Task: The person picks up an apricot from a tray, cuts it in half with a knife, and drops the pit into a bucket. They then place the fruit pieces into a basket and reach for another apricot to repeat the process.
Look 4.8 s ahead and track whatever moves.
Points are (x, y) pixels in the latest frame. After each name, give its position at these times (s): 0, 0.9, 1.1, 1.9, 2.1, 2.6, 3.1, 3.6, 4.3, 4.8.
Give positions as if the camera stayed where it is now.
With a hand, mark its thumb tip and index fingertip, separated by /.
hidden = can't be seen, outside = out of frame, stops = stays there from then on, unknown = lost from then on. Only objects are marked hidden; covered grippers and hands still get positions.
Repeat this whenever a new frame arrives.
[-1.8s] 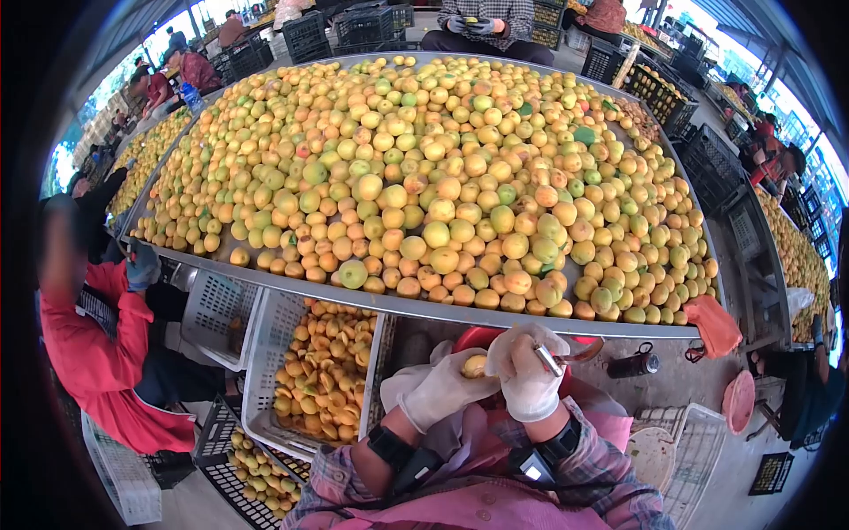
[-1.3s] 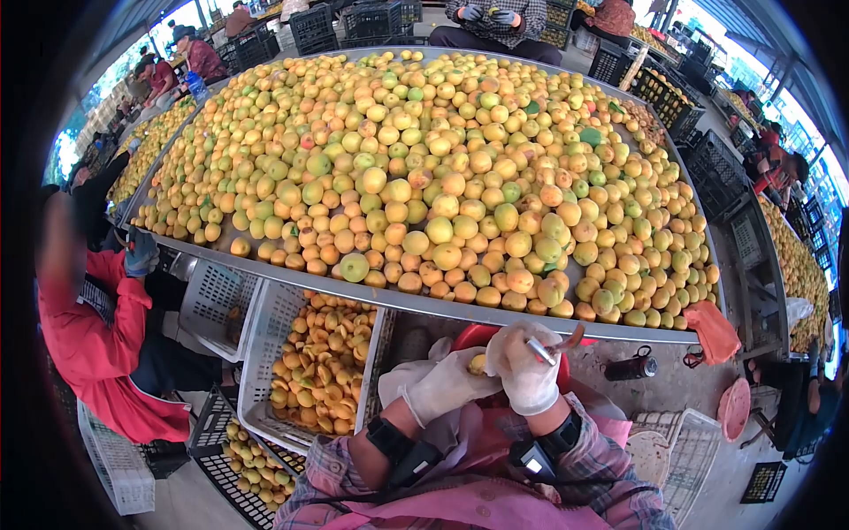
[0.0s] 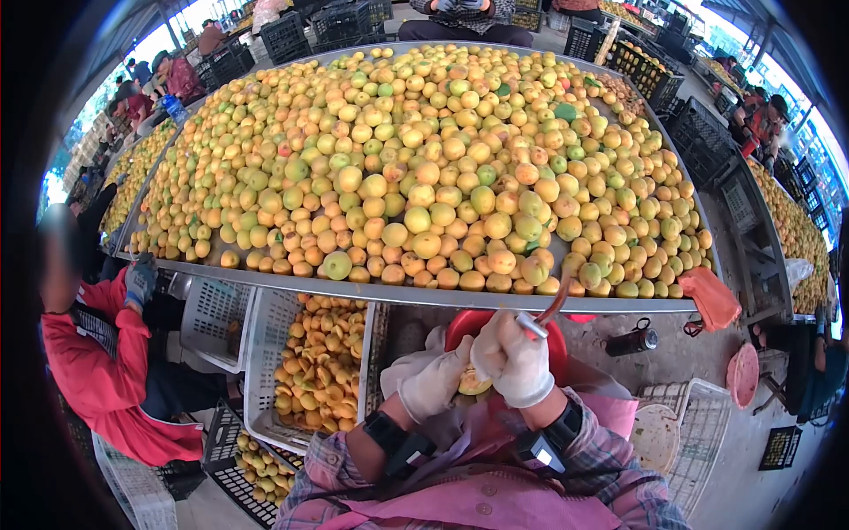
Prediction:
red-handled curved knife: (541, 319) (512, 347) (510, 343) (525, 350) (581, 326) (644, 264) (593, 223) (597, 222) (548, 315) (513, 330)
yellow apricot: (472, 380) (484, 340) (486, 345) (382, 327) hidden hidden hidden hidden hidden hidden
yellow apricot: hidden hidden hidden hidden hidden hidden hidden hidden (487, 317) (492, 338)
left hand: (471, 385)/(474, 355) (487, 352)/(485, 321) (499, 360)/(492, 327) (397, 331)/(391, 316) (337, 334)/(328, 321) (305, 323)/(305, 322) (474, 266)/(480, 260) (485, 270)/(493, 264) (477, 315)/(496, 310) (483, 343)/(497, 323)
right hand: (497, 321)/(490, 353) (493, 338)/(489, 331) (492, 344)/(486, 333) (514, 358)/(507, 346) (567, 331)/(555, 328) (633, 266)/(629, 262) (595, 226)/(600, 225) (591, 227)/(599, 217) (540, 307)/(529, 297) (522, 331)/(504, 315)

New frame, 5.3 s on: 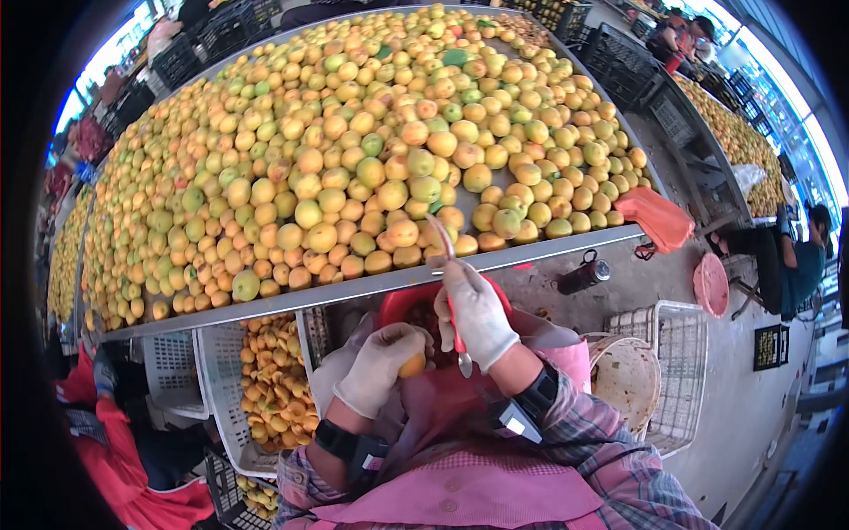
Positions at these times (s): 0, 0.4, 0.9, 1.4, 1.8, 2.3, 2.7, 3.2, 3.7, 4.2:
red-handled curved knife: (454, 291) (467, 265) (538, 240) (604, 243) (715, 296) (722, 303) (696, 280) (665, 260) (639, 258) (607, 240)
yellow apricot: (410, 362) (454, 380) (510, 369) (534, 388) (573, 404) (586, 402) (573, 401) (571, 403) (563, 395) (558, 387)
left hand: (416, 335)/(427, 336) (474, 391)/(480, 375) (538, 389)/(539, 350) (556, 387)/(570, 366) (597, 421)/(601, 402) (606, 432)/(611, 406) (606, 414)/(598, 396) (601, 424)/(594, 405) (596, 403)/(585, 394) (588, 395)/(575, 386)
right hand: (449, 266)/(432, 267) (473, 229)/(456, 236) (528, 203)/(521, 198) (586, 190)/(553, 161) (714, 226)/(707, 169) (731, 239)/(725, 181) (683, 207)/(686, 177) (645, 201)/(647, 183) (627, 198)/(628, 185) (615, 205)/(602, 190)

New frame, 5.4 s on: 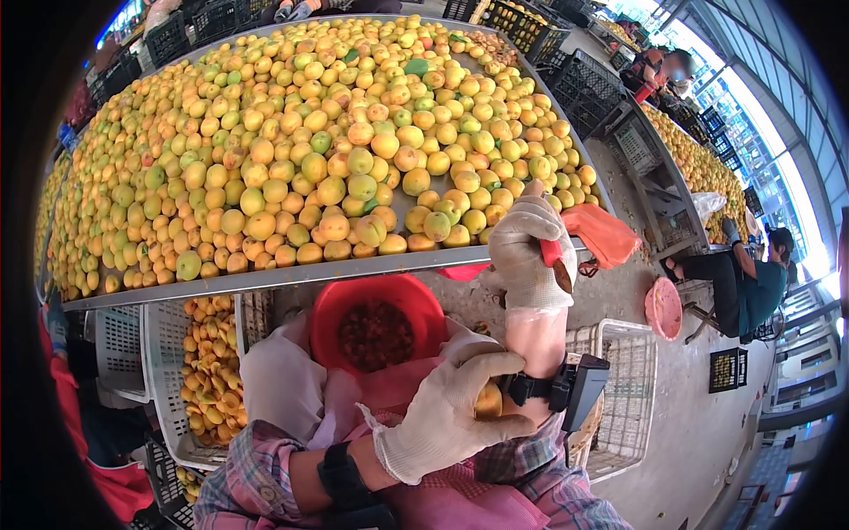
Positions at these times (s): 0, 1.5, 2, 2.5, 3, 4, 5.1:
red-handled curved knife: (549, 248) (629, 341) (534, 298) (475, 263) (483, 272) (396, 318) (240, 405)
yellow apricot: (486, 400) (486, 423) (453, 407) (446, 404) (445, 413) (227, 286) hidden
left hand: (526, 414)/(517, 370) (513, 450)/(523, 427) (481, 432)/(499, 384) (469, 397)/(479, 354) (471, 407)/(494, 365) (195, 269)/(221, 267) unknown
right hand: (552, 201)/(550, 191) (622, 229)/(618, 171) (529, 249)/(525, 215) (476, 248)/(472, 231) (460, 206)/(435, 185) (388, 301)/(376, 298) (236, 453)/(219, 438)

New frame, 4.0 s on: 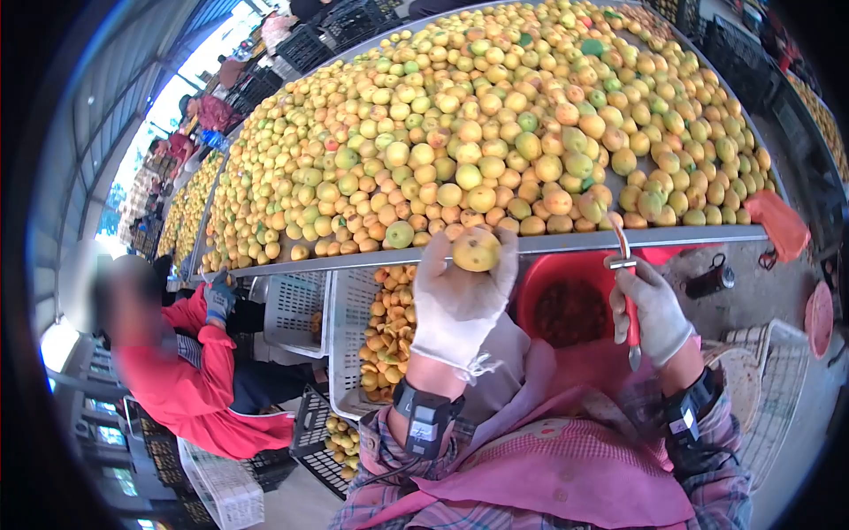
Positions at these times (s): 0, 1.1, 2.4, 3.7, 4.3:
red-handled curved knife: (627, 289) (495, 358) (521, 328) (529, 353) (530, 338)
yellow apricot: (476, 249) hidden (420, 194) (403, 209) (392, 200)
left hand: (438, 232)/(471, 231) (216, 196)/(208, 182) (399, 186)/(422, 162) (385, 197)/(407, 180) (356, 195)/(386, 176)
right hand: (624, 272)/(609, 269) (487, 403)/(458, 391) (500, 354)/(475, 347) (508, 385)/(499, 378) (501, 371)/(498, 379)

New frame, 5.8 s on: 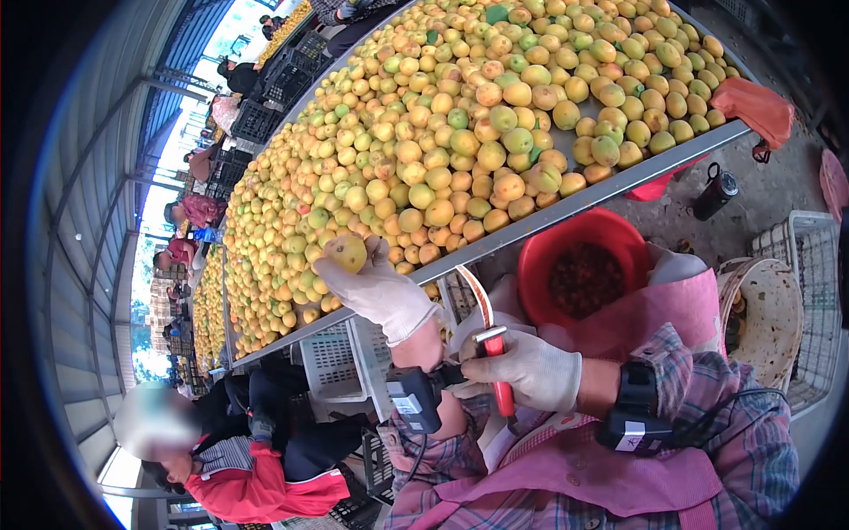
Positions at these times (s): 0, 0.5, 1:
red-handled curved knife: (494, 343) (487, 345) (482, 367)
yellow apricot: (345, 254) (353, 258) (372, 263)

